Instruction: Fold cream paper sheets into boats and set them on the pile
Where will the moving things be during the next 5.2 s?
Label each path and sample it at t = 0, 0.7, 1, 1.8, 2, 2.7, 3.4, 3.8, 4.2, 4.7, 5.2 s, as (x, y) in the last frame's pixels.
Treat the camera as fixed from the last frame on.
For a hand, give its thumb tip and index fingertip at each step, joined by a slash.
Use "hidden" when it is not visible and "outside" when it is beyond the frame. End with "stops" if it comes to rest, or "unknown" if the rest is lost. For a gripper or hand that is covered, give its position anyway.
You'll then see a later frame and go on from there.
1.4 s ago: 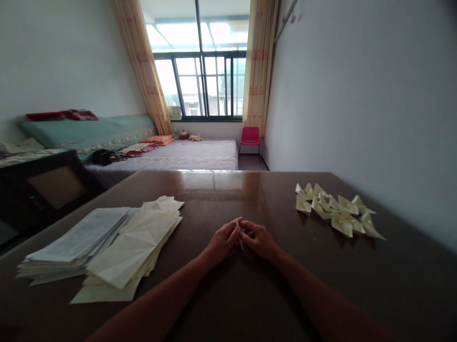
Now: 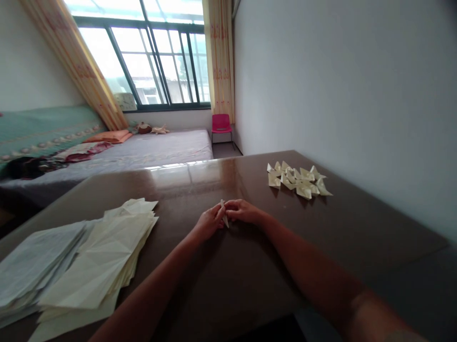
left hand: (227, 208)/(229, 208) (222, 215)/(223, 202) (217, 215)/(217, 213) (219, 218)/(218, 220) (220, 218)/(218, 212) (223, 214)/(222, 216) (224, 213)/(222, 210) (223, 218)/(223, 213) (225, 224)/(229, 223) (227, 224)/(226, 221) (223, 214)/(225, 212)
right hand: (225, 215)/(220, 214) (224, 214)/(222, 206) (226, 212)/(223, 208) (225, 217)/(225, 216) (224, 219)/(223, 208) (222, 210)/(226, 214) (222, 215)/(223, 210) (225, 211)/(227, 207) (233, 216)/(231, 215) (230, 219)/(228, 213) (224, 214)/(226, 214)

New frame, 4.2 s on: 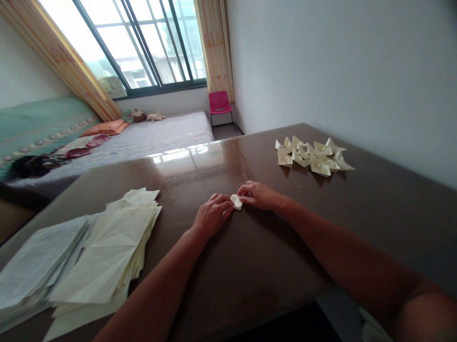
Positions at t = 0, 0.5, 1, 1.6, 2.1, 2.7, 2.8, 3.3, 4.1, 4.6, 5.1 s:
cream folded paper boat: (236, 201) (236, 201) (233, 202) (231, 194) (228, 189) (227, 189) (227, 188) (230, 193) (232, 195) (234, 196) (240, 166)
left hand: (233, 208)/(238, 207) (235, 208)/(234, 205) (231, 198)/(233, 195) (223, 193)/(224, 191) (226, 196)/(220, 186) (226, 194)/(226, 195) (224, 192)/(223, 192) (230, 196)/(222, 196) (225, 203)/(227, 198) (223, 202)/(224, 202) (220, 193)/(215, 183)
right hand: (241, 200)/(239, 198) (238, 203)/(236, 197) (232, 199)/(234, 197) (236, 189)/(239, 191) (238, 182)/(242, 183) (237, 182)/(239, 183) (237, 181)/(240, 182) (232, 199)/(231, 196) (240, 201)/(235, 193) (246, 193)/(244, 194) (251, 173)/(250, 172)

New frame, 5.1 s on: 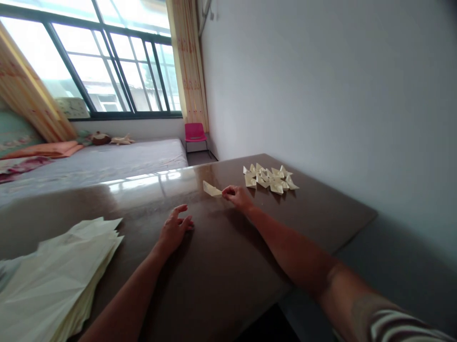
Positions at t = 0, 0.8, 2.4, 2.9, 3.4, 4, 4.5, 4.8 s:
cream folded paper boat: (212, 190) (265, 163) hidden hidden hidden hidden hidden hidden
cream paper sheet: hidden hidden hidden hidden hidden hidden (75, 253) (118, 241)
stack of cream paper sheets: (54, 280) (54, 280) (54, 280) outside (63, 288) (52, 283) (57, 282) (57, 281)
left hand: (192, 217)/(188, 208) (193, 220)/(195, 220) (95, 274)/(80, 270) (33, 341)/outside (66, 281)/(38, 283) (105, 267)/(86, 254) (106, 255)/(83, 264) unknown
right hand: (222, 196)/(221, 195) (266, 162)/(269, 159) (213, 236)/(205, 229) stops

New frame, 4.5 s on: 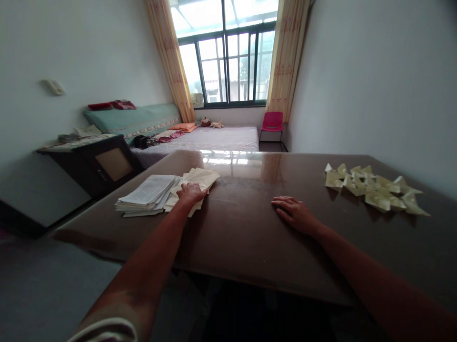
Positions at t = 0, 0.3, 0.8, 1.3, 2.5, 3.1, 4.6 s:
cream paper sheet: (198, 181) (216, 183) (253, 188) (267, 195) (263, 193) stops
right hand: (279, 210)/(272, 204) (279, 210)/(272, 203) (280, 210)/(275, 191) (282, 204)/(276, 205) (274, 193)/(272, 192) (275, 195)/(272, 193) (264, 212)/(266, 199)

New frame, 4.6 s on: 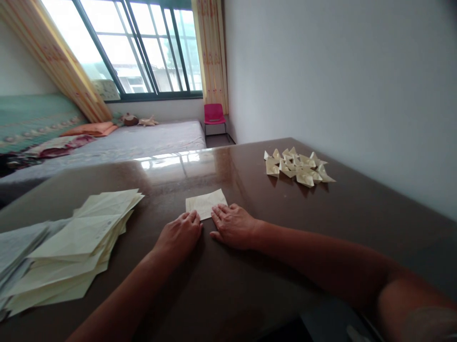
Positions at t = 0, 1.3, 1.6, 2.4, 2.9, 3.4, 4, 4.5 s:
cream paper sheet: (206, 204) (207, 208) (216, 214) (218, 209) (217, 212) (215, 212) (217, 210) (218, 209)
left hand: (200, 224)/(201, 219) (197, 222)/(204, 222) (204, 231)/(212, 229) (205, 214)/(205, 223) (206, 217)/(203, 224) (202, 214)/(206, 214) (222, 240)/(220, 215) (220, 239)/(222, 216)
right hand: (210, 234)/(212, 213) (220, 222)/(221, 223) (214, 233)/(213, 231) (224, 208)/(225, 198) stops

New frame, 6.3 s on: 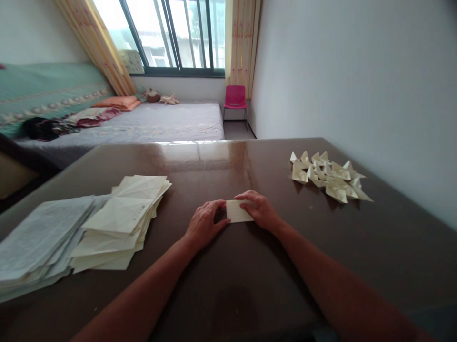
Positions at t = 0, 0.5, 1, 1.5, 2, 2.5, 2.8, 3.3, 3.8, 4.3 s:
cream paper sheet: (239, 211) (240, 208) (239, 199) (240, 203) (237, 208) (234, 205) (233, 204) stops
left hand: (228, 221)/(226, 205) (231, 224)/(231, 214) (227, 212)/(226, 213) (223, 208)/(223, 193) (229, 219)/(233, 218) (220, 220)/(230, 220) (220, 218)/(228, 218) (222, 221)/(227, 218) (223, 223)/(230, 217) (223, 224)/(234, 215)
right hand: (243, 204)/(235, 199) (243, 200)/(238, 197) (251, 191)/(246, 182) (247, 195)/(244, 198) (241, 214)/(240, 198) (239, 225)/(237, 225) (240, 212)/(244, 217) (240, 212)/(242, 206) (240, 211)/(241, 209) (240, 212)/(239, 209)

